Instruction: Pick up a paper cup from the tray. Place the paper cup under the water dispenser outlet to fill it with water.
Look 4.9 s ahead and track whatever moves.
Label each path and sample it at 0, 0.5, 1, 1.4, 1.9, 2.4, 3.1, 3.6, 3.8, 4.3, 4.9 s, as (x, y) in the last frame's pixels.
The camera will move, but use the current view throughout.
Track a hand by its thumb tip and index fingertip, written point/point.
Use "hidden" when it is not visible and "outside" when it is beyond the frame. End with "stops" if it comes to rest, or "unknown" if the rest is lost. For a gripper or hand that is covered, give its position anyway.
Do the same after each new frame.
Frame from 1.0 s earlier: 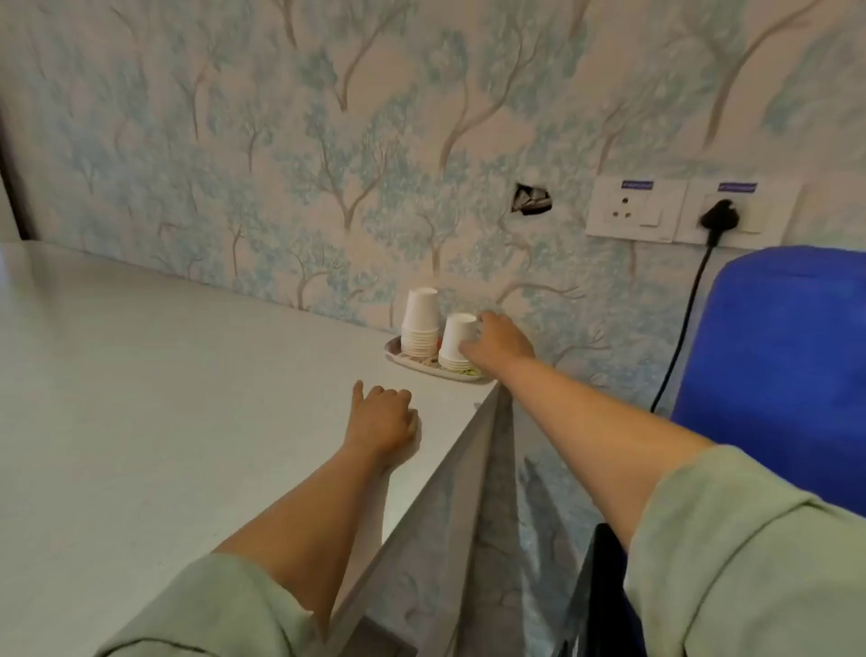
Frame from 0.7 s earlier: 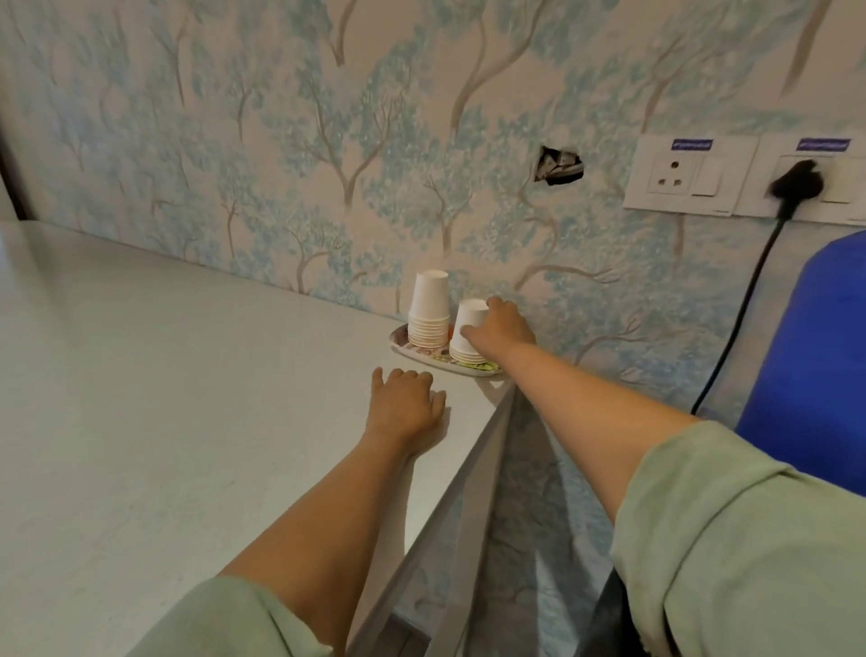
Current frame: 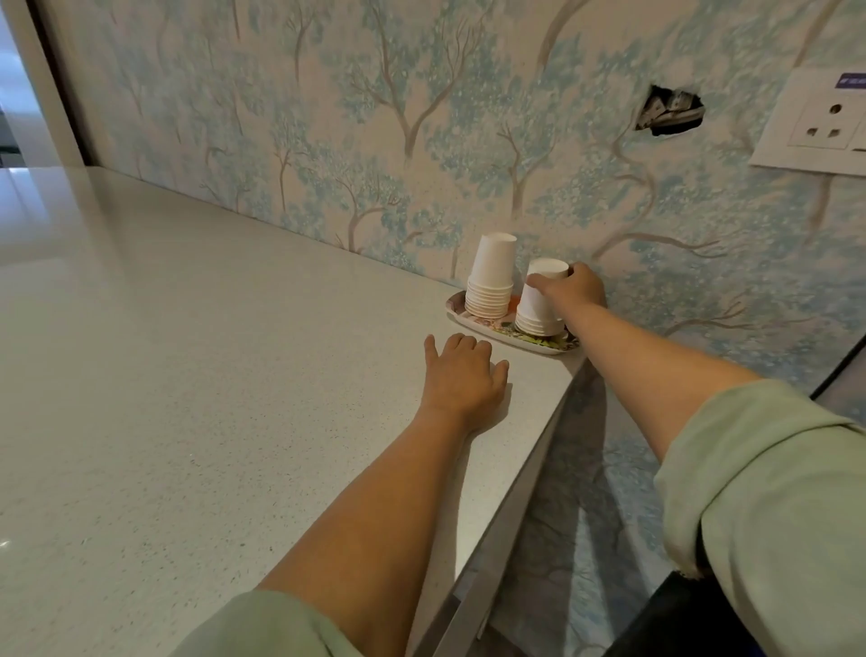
white paper cup: (543, 291) (566, 239) (559, 264) (594, 461) outside outside outside outside outside outside outside
left hand: (505, 359)/(489, 349) (504, 361)/(487, 344) (486, 389)/(472, 375) (478, 518)/(457, 455) outside/(411, 581) unknown
right hand: (527, 274)/(556, 273) (555, 221)/(586, 222) (556, 240)/(591, 246) (613, 449)/(665, 436) outside unknown

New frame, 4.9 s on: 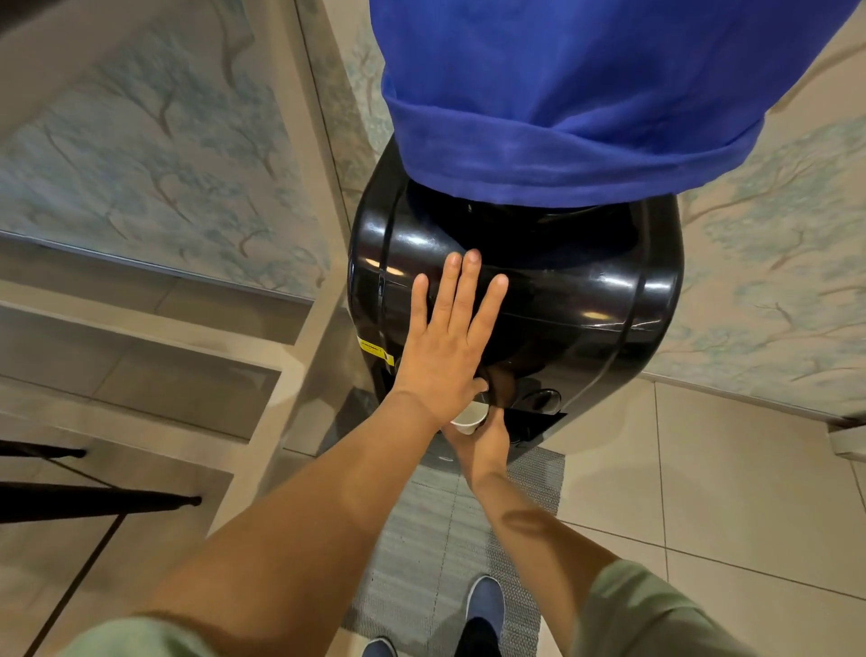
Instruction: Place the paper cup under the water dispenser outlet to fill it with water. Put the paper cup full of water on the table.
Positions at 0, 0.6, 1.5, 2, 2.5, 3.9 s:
white paper cup: (468, 417) (469, 417) (466, 438) (441, 474) (277, 442) outside
left hand: (477, 378)/(489, 267) (475, 376)/(488, 269) (451, 373)/(495, 271) (382, 427)/(404, 378) (182, 400)/(205, 364) unknown
right hand: (449, 424)/(465, 400) (439, 417)/(474, 401) (441, 452)/(472, 427) (404, 501)/(459, 449) (209, 500)/(327, 388) unknown

